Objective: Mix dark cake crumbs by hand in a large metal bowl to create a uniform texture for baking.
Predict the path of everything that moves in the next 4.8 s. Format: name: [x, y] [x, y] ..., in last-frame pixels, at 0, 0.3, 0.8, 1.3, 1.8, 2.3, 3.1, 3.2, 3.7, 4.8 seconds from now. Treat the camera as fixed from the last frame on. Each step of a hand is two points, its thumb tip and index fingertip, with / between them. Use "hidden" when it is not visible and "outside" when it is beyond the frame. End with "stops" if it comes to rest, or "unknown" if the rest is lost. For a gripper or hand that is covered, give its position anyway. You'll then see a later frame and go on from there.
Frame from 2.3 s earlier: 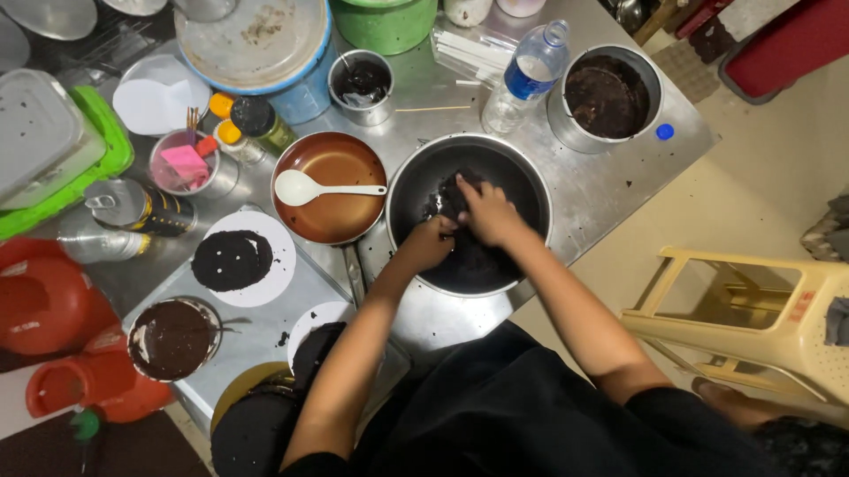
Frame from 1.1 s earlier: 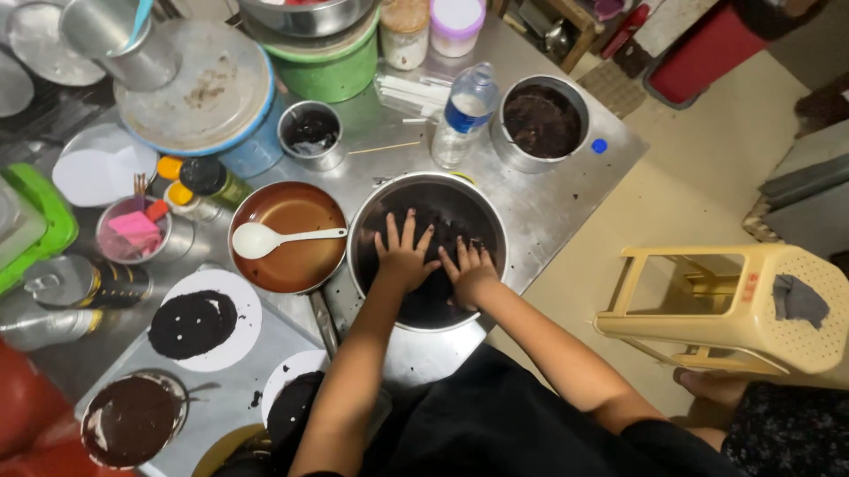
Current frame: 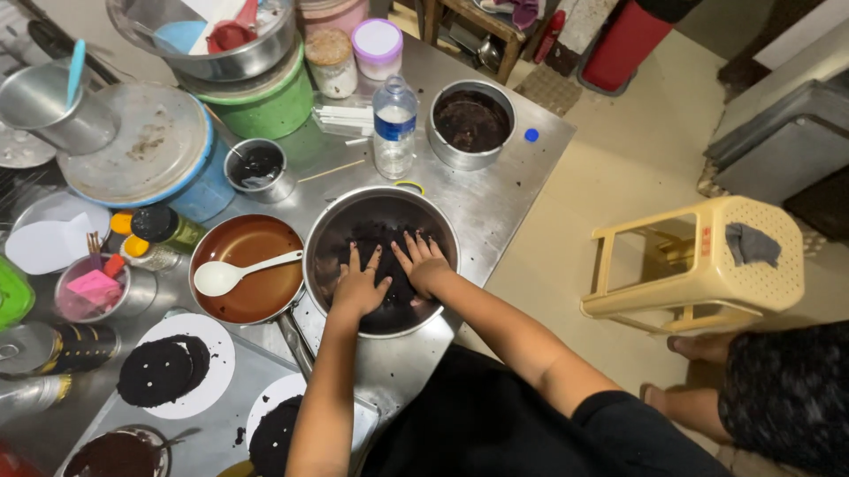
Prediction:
large metal mixing bowl: [381, 261] [381, 261] [381, 261] [381, 261] [396, 262] [391, 265] [374, 260] [374, 260] [377, 260] [364, 273]
left hand: [390, 280]/[380, 247] [392, 276]/[383, 242] [394, 291]/[386, 254] [369, 282]/[353, 268] [431, 316]/[423, 313] [409, 318]/[406, 315] [376, 262]/[350, 262] [379, 268]/[350, 258] [382, 309]/[376, 302] [365, 298]/[370, 295]
right hand: [414, 305]/[394, 242] [419, 297]/[398, 236] [416, 304]/[406, 246] [408, 264]/[404, 234] [375, 290]/[365, 242] [396, 282]/[375, 241] [386, 236]/[403, 237] [382, 247]/[397, 243] [358, 284]/[376, 237] [372, 282]/[372, 242]

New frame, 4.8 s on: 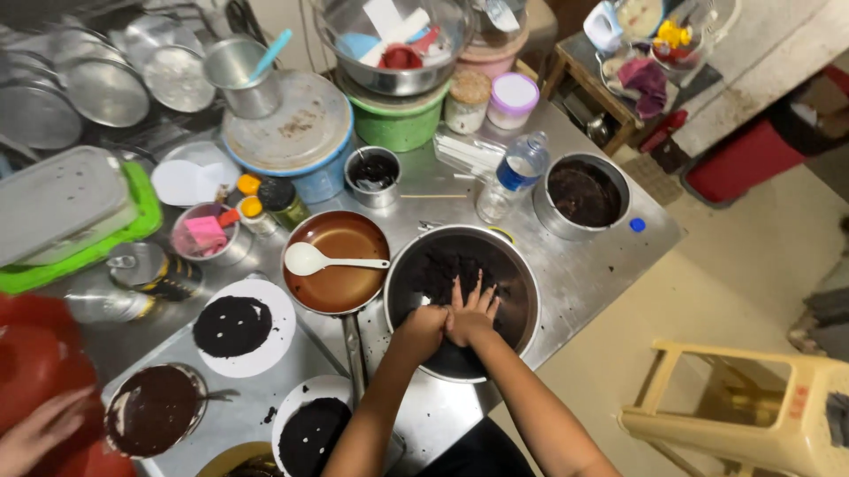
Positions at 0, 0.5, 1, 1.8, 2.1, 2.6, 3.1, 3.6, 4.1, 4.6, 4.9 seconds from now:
dark cake crumb mixture: [459, 291] [454, 296] [452, 295] [449, 293] [448, 293] [449, 287] [469, 291] [450, 306] [459, 304] [459, 297] [456, 298]
left hand: [440, 327]/[447, 326] [437, 327]/[442, 316] [439, 325]/[440, 319] [439, 325]/[432, 304] [435, 322]/[423, 295] [442, 296]/[420, 269] [459, 286]/[448, 272] [464, 300]/[450, 268] [475, 293]/[451, 266] stops
right hand: [446, 313]/[458, 275] [435, 320]/[454, 277] [434, 322]/[452, 278] [432, 319]/[455, 275] [430, 319]/[452, 273] [435, 301]/[452, 267] [435, 324]/[447, 280] [448, 352]/[451, 305] [436, 352]/[441, 337] [433, 340]/[427, 327] [432, 352]/[426, 326]

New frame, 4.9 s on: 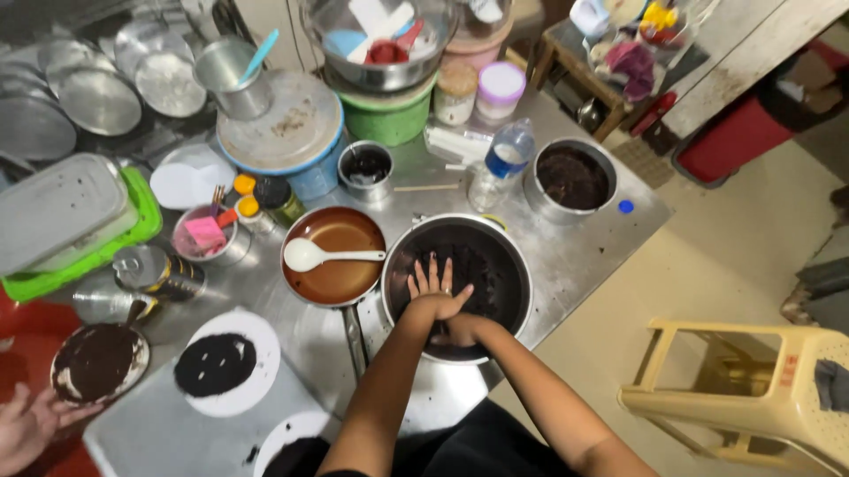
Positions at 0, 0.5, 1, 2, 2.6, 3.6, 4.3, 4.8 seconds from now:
dark cake crumb mixture: [454, 289] [452, 294] [456, 295] [453, 298] [456, 282] [465, 306] [454, 298] [454, 326]
large metal mixing bowl: [456, 289] [456, 289] [456, 289] [456, 289] [456, 289] [468, 301] [448, 302] [448, 302]
left hand: [473, 287]/[449, 257] [459, 321]/[455, 278] [446, 338]/[426, 296] [425, 318]/[421, 309] [417, 260]/[411, 274] [455, 352]/[441, 324] [413, 262]/[408, 274] [445, 299]/[445, 304]
right hand: [431, 342]/[425, 318] [446, 346]/[443, 343] [441, 353]/[439, 343] [466, 261]/[477, 264] [459, 236]/[464, 251] [460, 332]/[445, 284] [486, 257]/[476, 272] [461, 301]/[460, 303]

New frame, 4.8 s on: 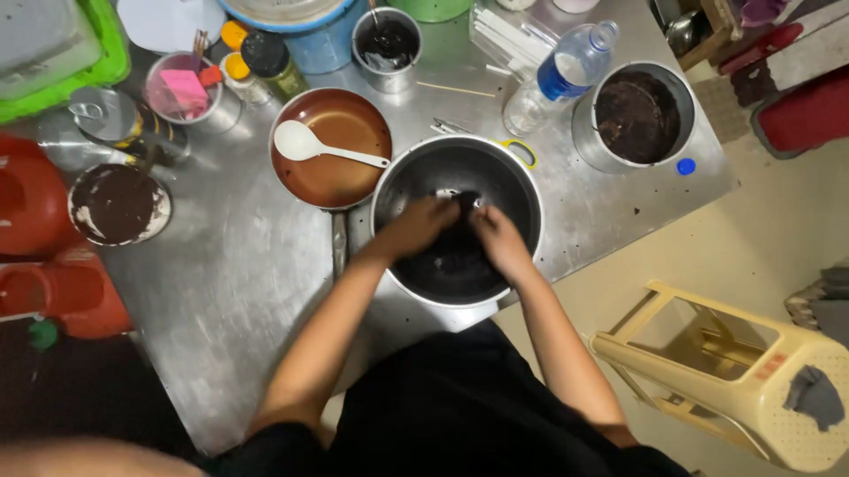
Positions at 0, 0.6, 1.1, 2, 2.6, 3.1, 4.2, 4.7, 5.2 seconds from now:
dark cake crumb mixture: [458, 241] [471, 248] [480, 217] [456, 232] [470, 225] [497, 236] [466, 233] [479, 225] [480, 231]
large metal mixing bowl: [458, 220] [458, 220] [458, 220] [481, 183] [494, 193] [506, 210] [489, 203] [498, 205] [494, 219]
left hand: [456, 211]/[454, 216] [463, 263]/[467, 215] [475, 193]/[454, 167] [446, 231]/[458, 217] [457, 216]/[461, 190] [496, 225]/[492, 199] [448, 186]/[459, 175] [459, 190]/[470, 174] [491, 192]/[478, 169]
right hand: [473, 218]/[471, 219] [475, 273]/[479, 220] [508, 197]/[533, 206] [433, 261]/[455, 218] [458, 260]/[468, 222] [537, 202]/[524, 219] [437, 240]/[447, 200] [467, 237]/[476, 187] [506, 200]/[503, 209]

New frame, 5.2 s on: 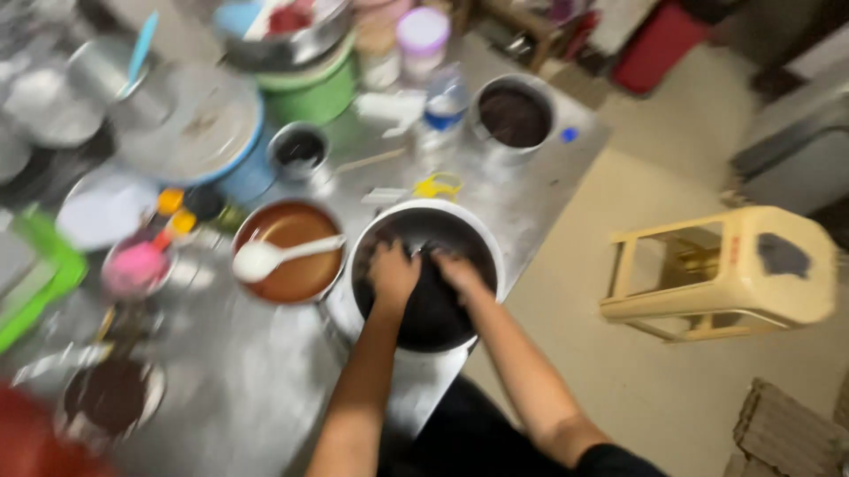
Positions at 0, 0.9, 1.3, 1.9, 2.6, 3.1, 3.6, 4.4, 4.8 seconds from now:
dark cake crumb mixture: [427, 291] [410, 299] [405, 299] [414, 295] [420, 302] [413, 296] [423, 301] stops
large metal mixing bowl: [426, 276] [426, 276] [432, 293] [435, 289] [415, 287] [412, 281] [421, 279] [428, 281] [428, 281]
left hand: [418, 256]/[398, 242] [410, 259]/[395, 257] [440, 329]/[413, 295] [450, 333]/[430, 302] [405, 330]/[402, 317] [402, 325]/[396, 323] [398, 308]/[395, 292] [395, 254]/[389, 267] [394, 250]/[398, 272]
right hand: [435, 255]/[437, 262] [419, 256]/[424, 273] [376, 298]/[386, 255] [383, 307]/[395, 255] [402, 293]/[399, 278] [415, 326]/[408, 297] [424, 308]/[405, 288] [436, 247]/[433, 264] [408, 259]/[414, 270]

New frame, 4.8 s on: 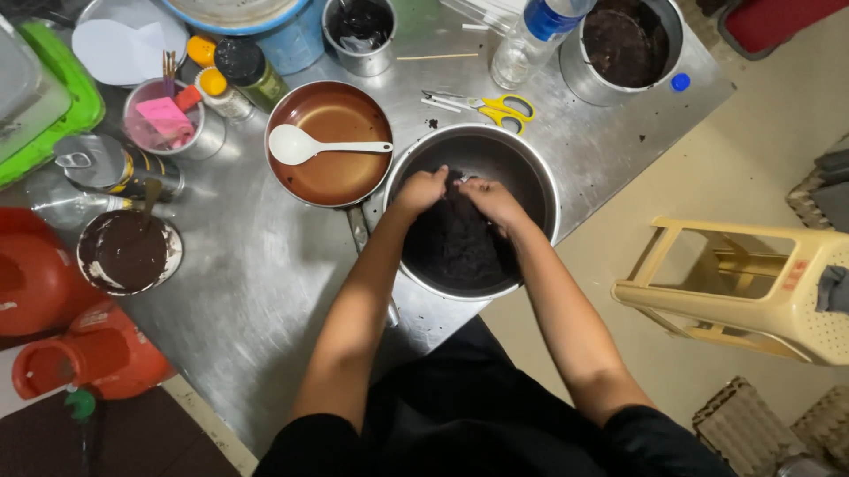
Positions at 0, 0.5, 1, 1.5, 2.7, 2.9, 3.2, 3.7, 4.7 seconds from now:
dark cake crumb mixture: [462, 232] [437, 242] [449, 243] [458, 247] [459, 225] [462, 229] [469, 232] [476, 231] [458, 230]
left hand: [443, 169]/[440, 194] [456, 292]/[436, 278] [459, 285]/[448, 288] [443, 261]/[453, 252] [435, 256]/[439, 242] [439, 255]/[444, 246] [436, 248]/[440, 241] [434, 244]/[438, 237] [420, 222]/[422, 224]
right hand: [459, 185]/[461, 198] [452, 281]/[440, 224] [469, 287]/[452, 262] [429, 187]/[429, 189] [422, 218]/[429, 198] [423, 219]/[430, 196] [458, 255]/[432, 215] [485, 164]/[503, 168] [426, 264]/[424, 215]

